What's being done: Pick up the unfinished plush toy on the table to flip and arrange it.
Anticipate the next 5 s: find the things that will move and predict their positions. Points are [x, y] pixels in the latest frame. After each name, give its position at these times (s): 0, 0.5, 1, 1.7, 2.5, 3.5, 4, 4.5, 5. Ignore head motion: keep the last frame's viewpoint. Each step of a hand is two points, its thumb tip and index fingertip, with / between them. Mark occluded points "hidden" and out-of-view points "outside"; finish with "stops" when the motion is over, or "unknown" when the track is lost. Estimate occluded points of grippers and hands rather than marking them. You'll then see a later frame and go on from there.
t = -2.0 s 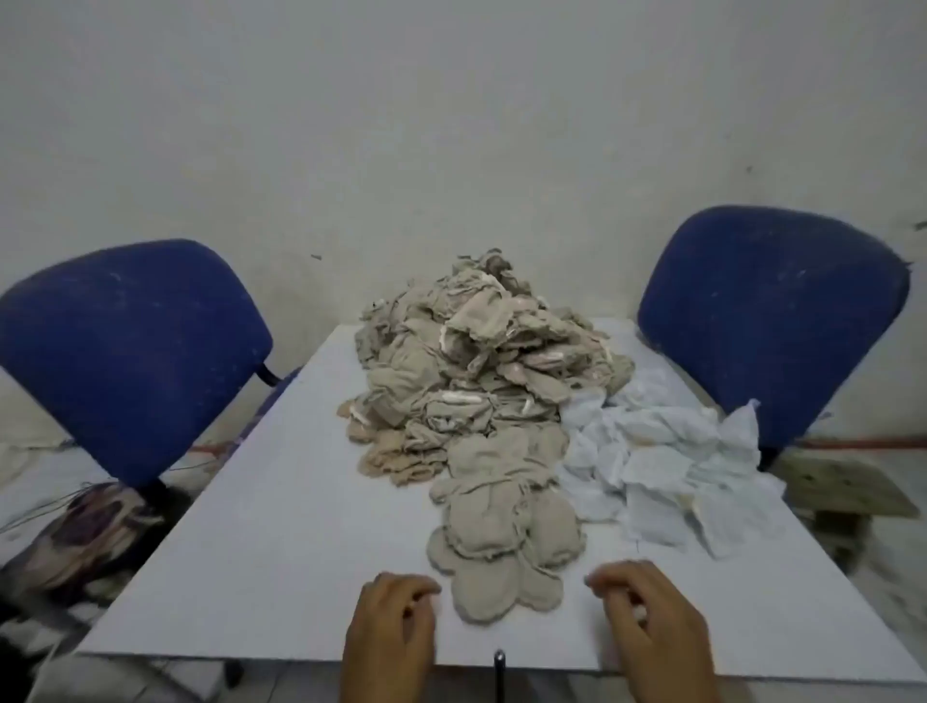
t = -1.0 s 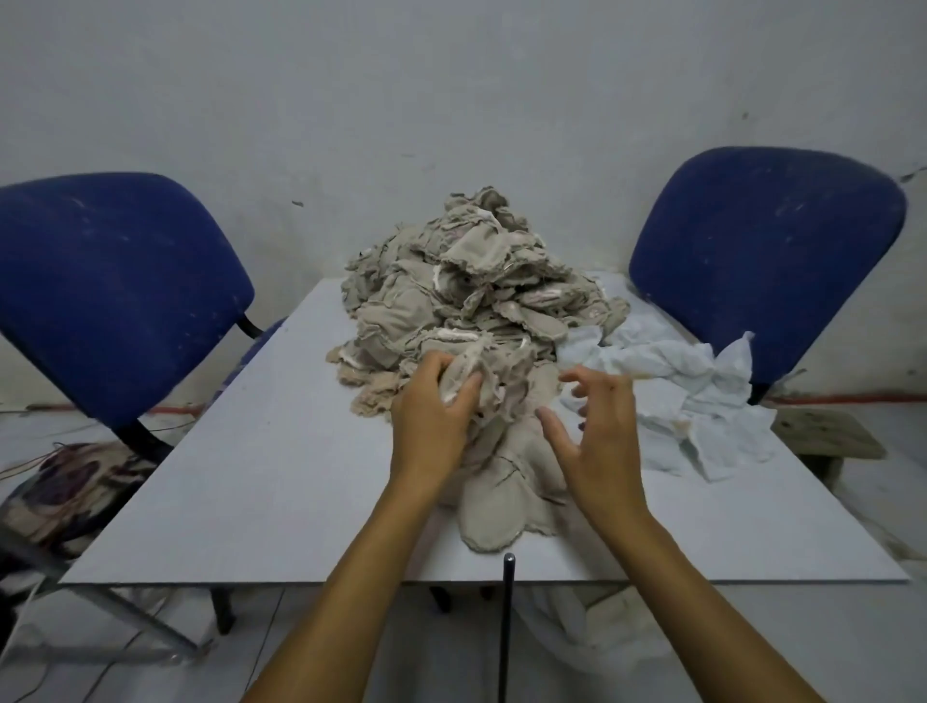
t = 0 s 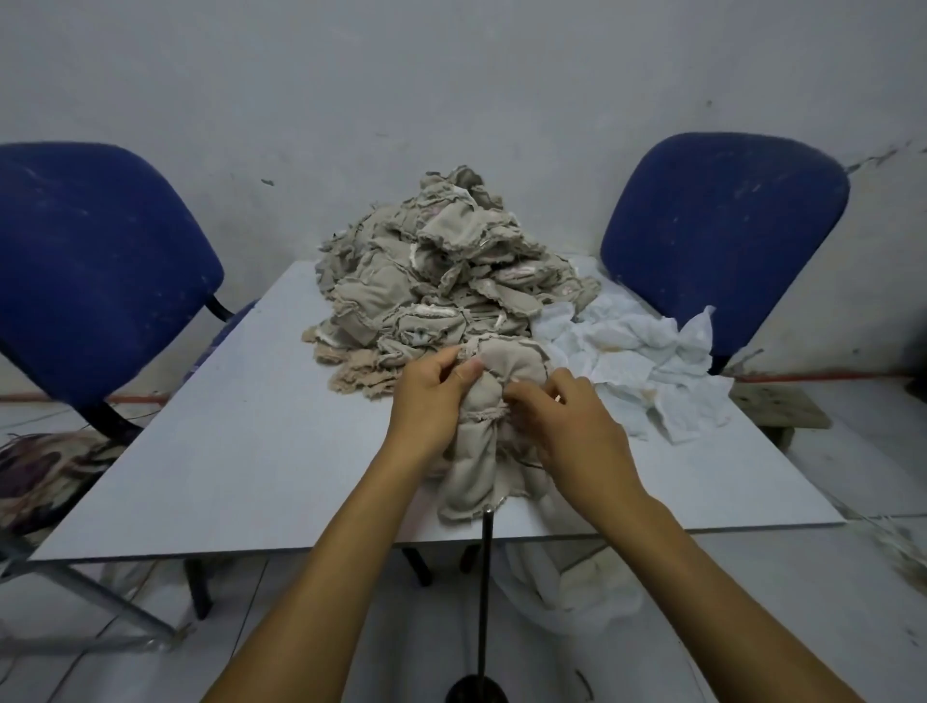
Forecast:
beige unfinished plush toy: [490, 420] [505, 442] [491, 467] [490, 474] [492, 558] [494, 502] [490, 545] [496, 544] [506, 443]
left hand: [476, 360]/[483, 378] [521, 416]/[522, 401] [499, 429]/[514, 425] [497, 490]/[487, 458] [486, 573]/[473, 551] [468, 493]/[471, 482] [468, 560]/[476, 537] [470, 556]/[456, 556] [509, 455]/[486, 456]
right hand: [523, 431]/[502, 388] [536, 408]/[530, 404] [510, 446]/[508, 438] [523, 444]/[505, 438] [496, 566]/[499, 538] [506, 516]/[511, 501] [492, 568]/[506, 550] [498, 613]/[494, 562] [514, 451]/[522, 449]

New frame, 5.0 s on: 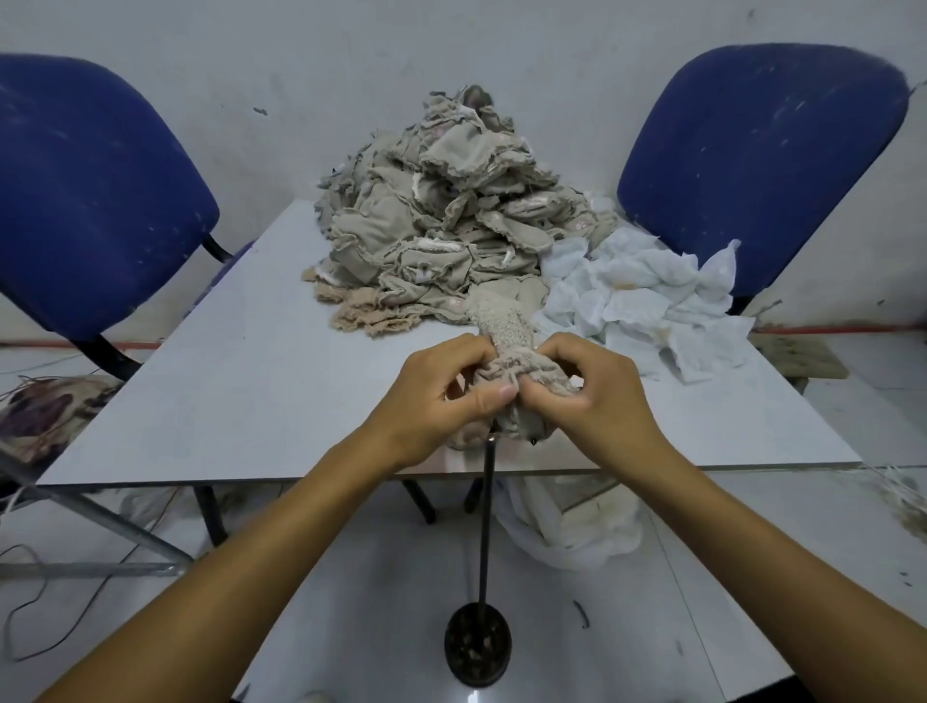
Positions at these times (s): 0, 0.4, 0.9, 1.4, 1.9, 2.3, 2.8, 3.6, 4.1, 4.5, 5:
beige unfinished plush toy: [511, 370] [489, 366] [482, 417] [489, 421] [510, 380] [505, 395] [481, 399] [487, 402] [499, 403] [510, 410] [493, 410]
left hand: [515, 382]/[490, 386] [488, 386]/[467, 383] [465, 455]/[469, 457] [460, 472]/[461, 465] [502, 366]/[492, 365] [502, 398]/[501, 379] [477, 368]/[471, 376] [478, 386]/[473, 387] [498, 390]/[485, 388] [499, 398]/[499, 396] [491, 396]/[480, 396]
right hand: [519, 380]/[529, 379] [503, 369]/[511, 378] [509, 474]/[523, 467] [499, 491]/[506, 482] [518, 373]/[535, 379] [518, 364]/[533, 378] [483, 370]/[496, 387] [498, 405]/[498, 404] [516, 378]/[508, 395] [516, 401]/[527, 417] [501, 395]/[507, 417]

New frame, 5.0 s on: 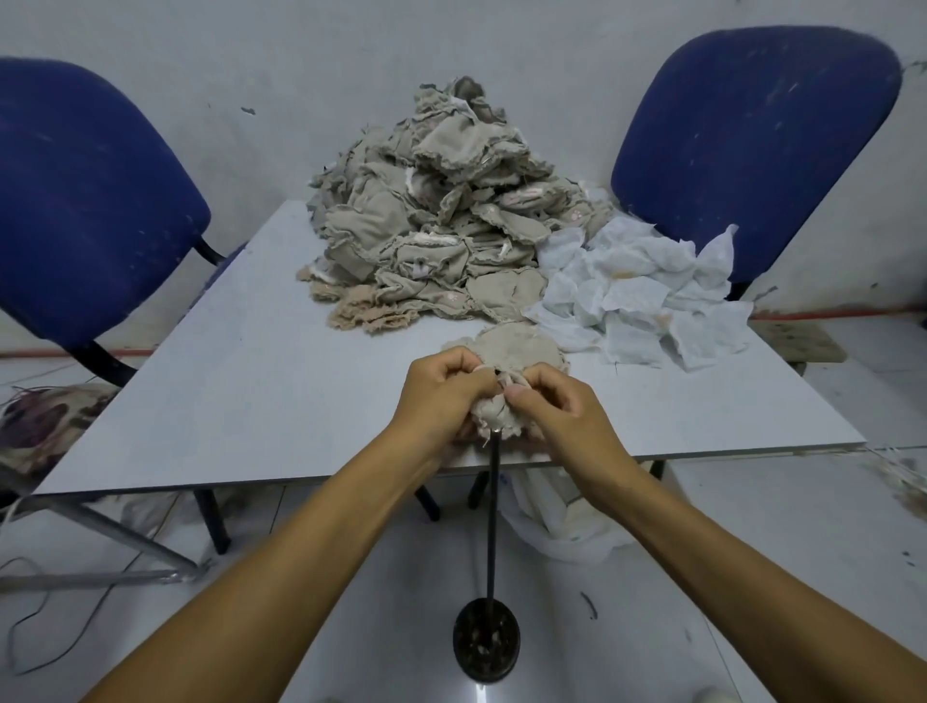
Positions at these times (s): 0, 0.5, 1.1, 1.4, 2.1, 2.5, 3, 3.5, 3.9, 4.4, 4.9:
beige unfinished plush toy: [497, 403] [503, 406] [501, 394] [505, 391] [498, 371] [498, 386] [491, 384] [502, 386] [501, 345] [503, 370] [526, 368]
left hand: [494, 389]/[483, 389] [500, 381]/[491, 395] [492, 384]/[488, 390] [497, 381]/[495, 390] [469, 409]/[460, 416] [465, 426]/[461, 436] [474, 441]/[475, 429] [472, 436]/[482, 434] [487, 387]/[490, 370] [485, 382]/[483, 375] [500, 371]/[516, 370]
right hand: [505, 387]/[511, 410] [505, 385]/[522, 405] [492, 397]/[511, 412] [500, 386]/[522, 406] [511, 426]/[528, 421] [520, 434]/[518, 431] [510, 438]/[517, 437] [508, 441]/[524, 439] [514, 351]/[525, 365] [501, 403]/[513, 384] [527, 366]/[548, 377]

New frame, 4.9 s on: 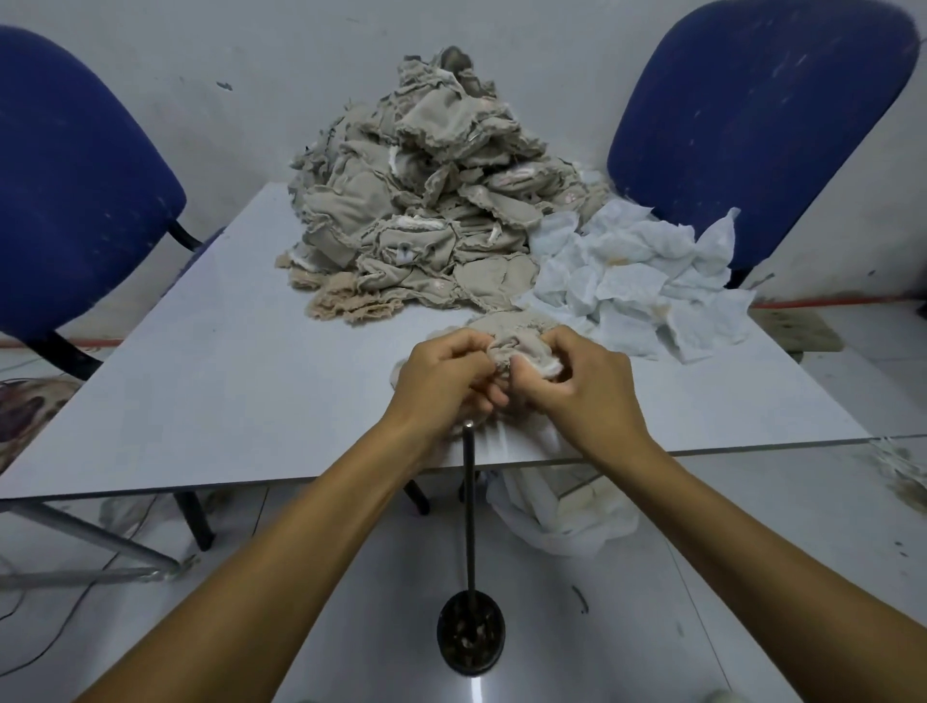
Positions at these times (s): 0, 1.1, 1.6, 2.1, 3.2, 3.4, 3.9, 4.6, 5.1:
beige unfinished plush toy: [513, 362] [500, 377] [506, 377] [508, 375] [506, 370] [505, 348] [475, 357] [494, 368] [490, 353]
left hand: [485, 366]/[502, 365] [484, 390]/[484, 388] [514, 402]/[497, 391] [495, 375]/[490, 386] [503, 379]/[500, 380] [493, 397]/[495, 368] [469, 352]/[466, 346] [508, 400]/[506, 360] [475, 369]/[486, 354]
right hand: [513, 361]/[537, 371] [495, 376]/[513, 396] [512, 373]/[519, 392] [505, 370]/[511, 396] [515, 370]/[521, 389] [512, 362]/[521, 380] [507, 358]/[515, 344] [493, 387]/[511, 404] [508, 352]/[504, 376]

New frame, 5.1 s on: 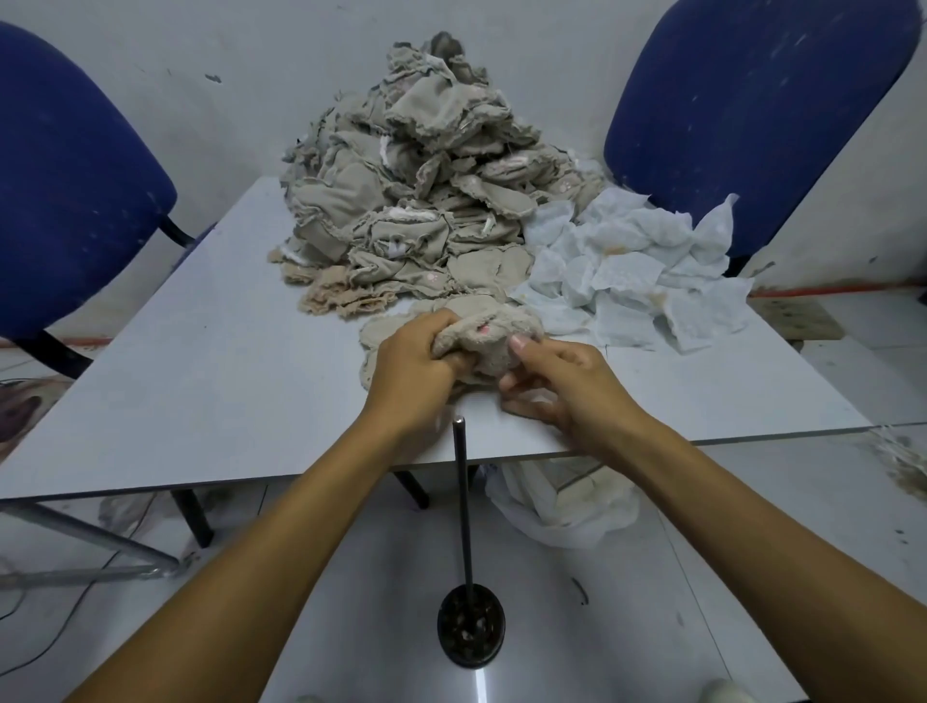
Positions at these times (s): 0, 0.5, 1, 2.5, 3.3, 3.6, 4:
beige unfinished plush toy: [484, 345] [484, 361] [475, 353] [457, 351] [472, 334] [500, 369] [480, 348]
left hand: [469, 362]/[479, 347] [460, 389]/[493, 349] [432, 349]/[451, 341] [407, 349]/[423, 324] [432, 341]/[437, 306] [503, 368]/[499, 347] [466, 331]/[462, 331]
right hand: [501, 344]/[498, 368] [512, 349]/[494, 374] [530, 327]/[525, 338] [523, 335]/[529, 312] [508, 344]/[518, 307] [511, 354]/[535, 308] [546, 331]/[561, 280]

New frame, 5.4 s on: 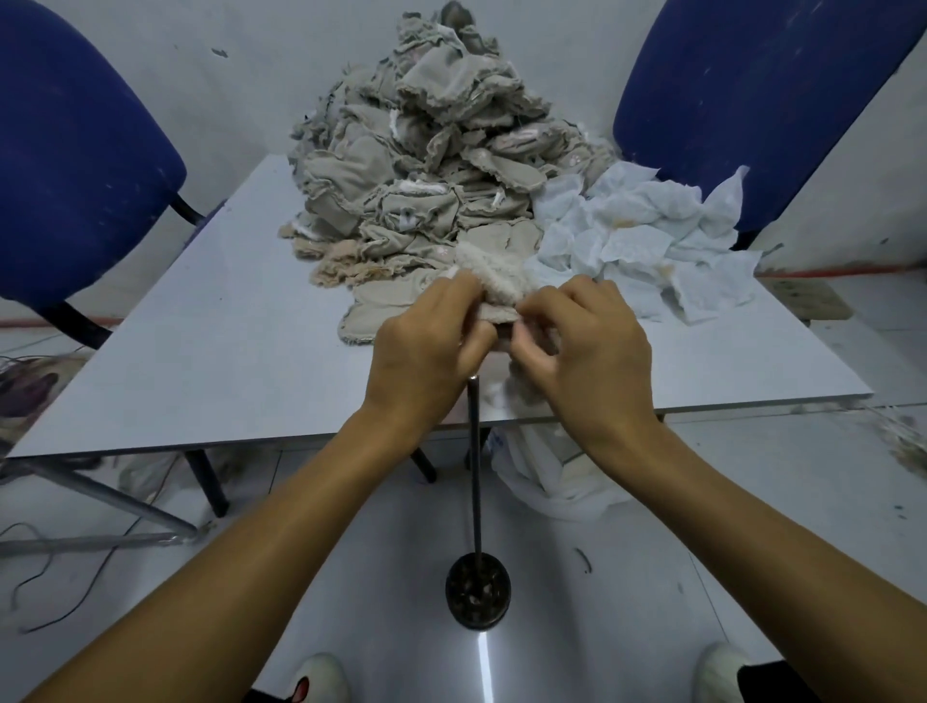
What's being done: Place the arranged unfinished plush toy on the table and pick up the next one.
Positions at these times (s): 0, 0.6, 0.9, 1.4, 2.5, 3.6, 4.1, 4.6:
beige unfinished plush toy: [494, 297] [465, 380] [466, 408] [472, 395] [477, 428] [453, 407] [469, 430] [459, 398]
left hand: [473, 318]/[468, 312] [448, 364]/[425, 358] [456, 395]/[453, 385] [464, 426]/[431, 406] [488, 447]/[478, 416] [456, 454]/[466, 392] [467, 431]/[451, 409] [432, 407]/[429, 380]
right hand: [523, 320]/[527, 314] [502, 403]/[487, 383] [483, 406]/[504, 357] [492, 388]/[502, 346] [483, 431]/[512, 450] [468, 379]/[481, 351] [464, 459]/[472, 396] [482, 393]/[522, 303]

